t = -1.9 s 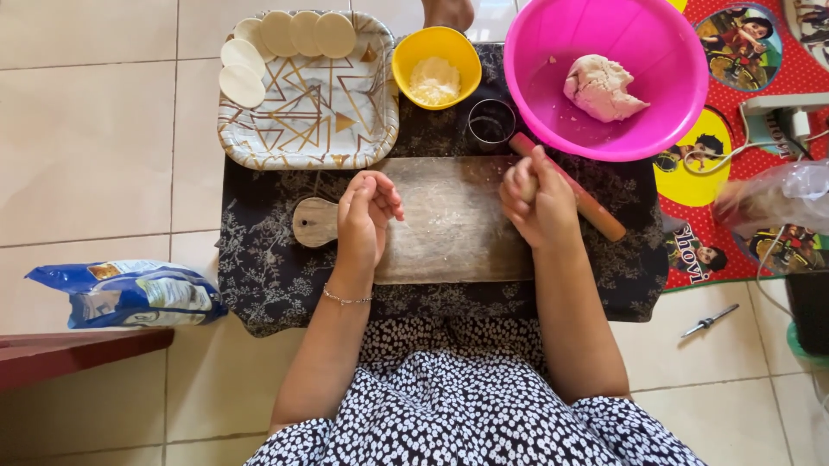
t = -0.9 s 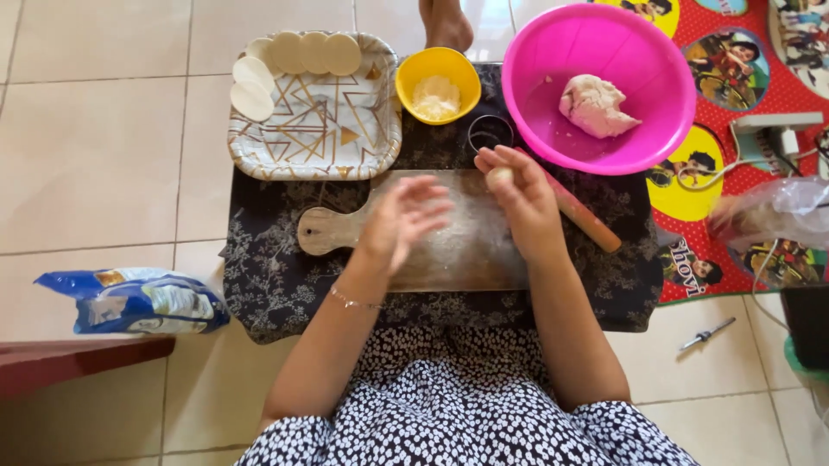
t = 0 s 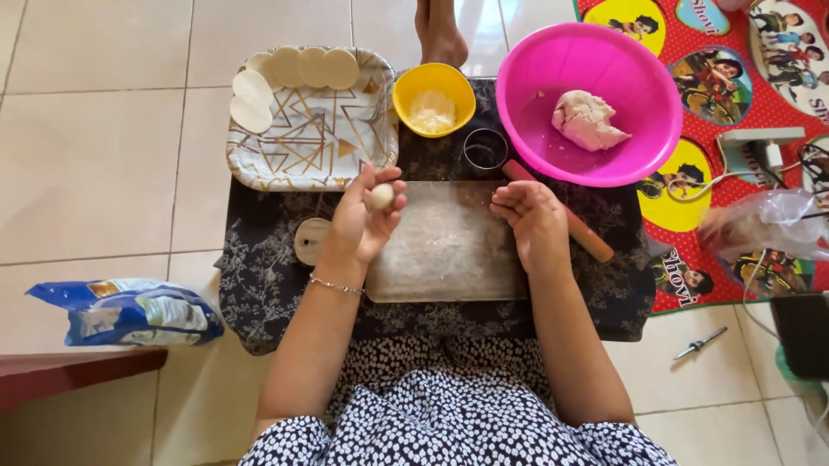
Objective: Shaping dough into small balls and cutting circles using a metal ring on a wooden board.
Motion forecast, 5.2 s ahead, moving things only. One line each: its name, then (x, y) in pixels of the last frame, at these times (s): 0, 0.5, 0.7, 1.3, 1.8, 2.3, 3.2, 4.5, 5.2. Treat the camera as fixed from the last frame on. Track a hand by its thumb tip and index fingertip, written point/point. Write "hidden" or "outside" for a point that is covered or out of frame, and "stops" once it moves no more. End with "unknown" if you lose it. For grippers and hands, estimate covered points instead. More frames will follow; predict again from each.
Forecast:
small piece of white dough: (382, 195) (361, 213) (383, 195) (380, 203) (368, 220) hidden hidden (363, 201) (428, 185)
left hand: (366, 165)/(393, 169) (339, 179)/(363, 195) (368, 180)/(382, 176) (360, 185)/(383, 176) (351, 178)/(375, 197) (369, 188)/(379, 183) (374, 184)/(394, 214) (351, 169)/(370, 182) (428, 184)/(438, 174)
right hand: (535, 185)/(514, 186) (533, 189)/(514, 189) (523, 191)/(508, 191) (520, 192)/(504, 193) (517, 193)/(501, 194) (518, 197)/(501, 197) (525, 178)/(510, 179) (521, 195)/(511, 191) (474, 187)/(470, 187)

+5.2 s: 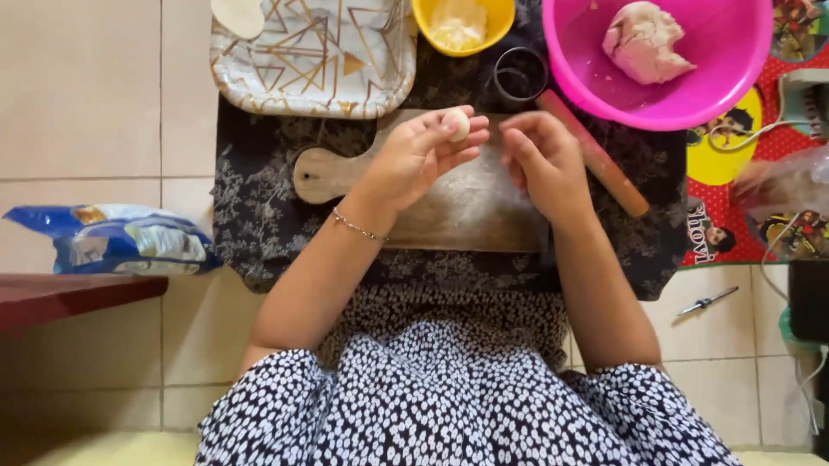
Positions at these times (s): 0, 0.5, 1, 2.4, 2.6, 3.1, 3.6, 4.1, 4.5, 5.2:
small piece of white dough: (455, 126) (482, 131) (481, 131) (490, 125) (491, 127) (471, 122) (479, 134) (479, 136) (472, 144) (483, 135)
left hand: (455, 124)/(467, 111) (479, 141)/(479, 116) (483, 145)/(483, 116) (488, 143)/(486, 131) (483, 143)/(484, 139) (470, 131)/(468, 111) (474, 139)/(468, 111) (474, 138)/(472, 114) (473, 130)/(473, 118) (484, 152)/(477, 119)
right hand: (512, 132)/(505, 131) (488, 121)/(474, 122) (488, 128)/(472, 124) (487, 123)/(474, 110) (481, 122)/(485, 135) (474, 129)/(482, 136) (476, 131)/(494, 159) (476, 133)/(486, 144) (471, 140)/(476, 139) (478, 131)/(484, 130)

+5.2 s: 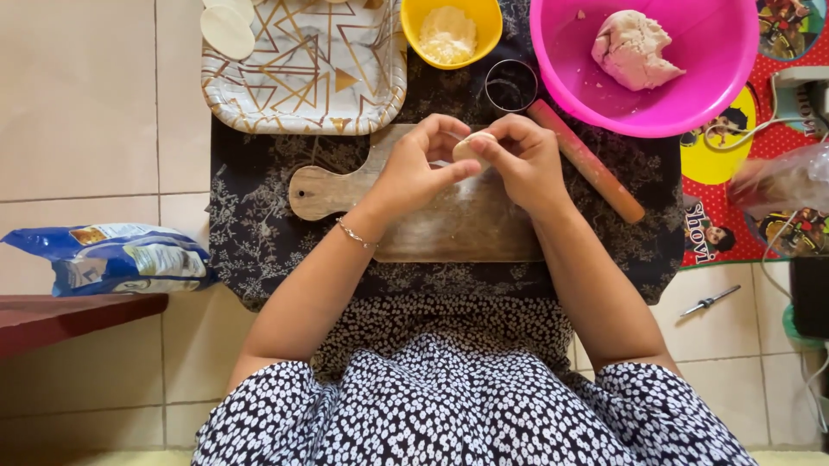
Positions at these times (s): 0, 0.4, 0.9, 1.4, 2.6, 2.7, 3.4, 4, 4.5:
left hand: (474, 165)/(467, 134) (467, 166)/(464, 128) (463, 160)/(451, 129) (469, 159)/(460, 124) (463, 149)/(454, 125) (461, 153)/(449, 129) (468, 166)/(456, 129) (469, 162)/(459, 131) (469, 150)/(461, 130)
right hand: (468, 146)/(474, 144) (459, 152)/(464, 145) (468, 150)/(473, 150) (458, 155)/(464, 147) (467, 147)/(472, 138) (461, 146)/(464, 124) (460, 154)/(468, 154) (470, 137)/(472, 126) (470, 148)/(472, 137)

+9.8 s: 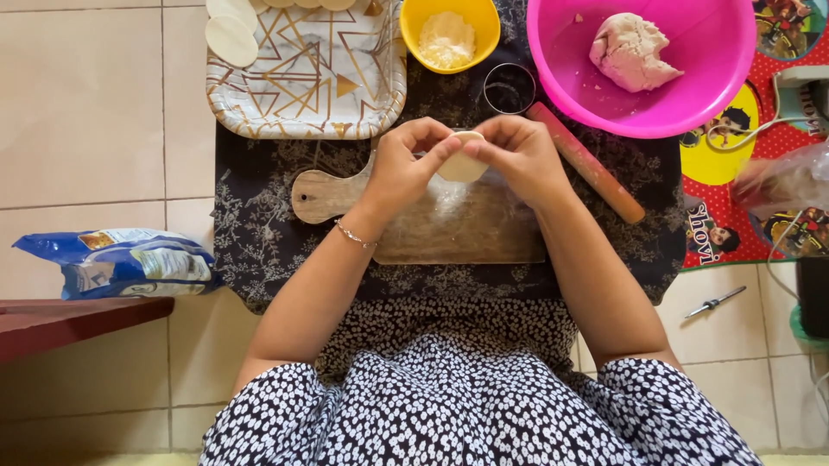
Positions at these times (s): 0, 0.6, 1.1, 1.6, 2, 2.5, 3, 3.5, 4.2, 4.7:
small piece of white dough: (462, 157) (436, 139) (449, 151) (464, 142) (467, 146) (462, 159) (451, 152) (455, 151) (468, 159) (465, 152)
left hand: (462, 142)/(457, 139) (429, 111)/(440, 118) (436, 116)/(457, 134) (460, 147)/(457, 137) (458, 148)/(456, 141) (463, 147)/(462, 140) (453, 137)/(446, 131) (451, 140)/(449, 135) (462, 160)/(458, 145) (457, 141)/(455, 145)
right hand: (464, 150)/(468, 135) (461, 149)/(450, 128) (464, 137)/(461, 145) (469, 136)/(471, 128) (466, 138)/(473, 128) (461, 146)/(465, 121) (468, 145)/(467, 124) (472, 148)/(472, 131) (470, 138)/(467, 125) (477, 133)/(477, 126)

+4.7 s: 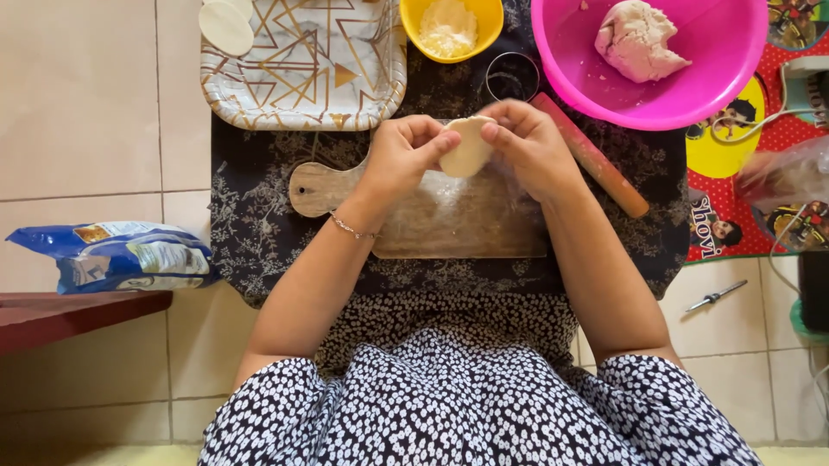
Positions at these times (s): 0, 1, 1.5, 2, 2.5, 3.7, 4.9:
small piece of white dough: (466, 146) (466, 160) (466, 155) (424, 7) (430, 26) (430, 34) (440, 54)
left hand: (458, 135)/(456, 139) (469, 154)/(458, 135) (465, 158)/(452, 116) (382, 97)/(383, 90) (372, 95)/(376, 88) stops
right hand: (479, 127)/(479, 120) (457, 141)/(456, 132) (472, 138)/(473, 127) (444, 9)/(451, 15) (453, 37)/(448, 28) (442, 47)/(441, 23) (452, 44)/(447, 32)

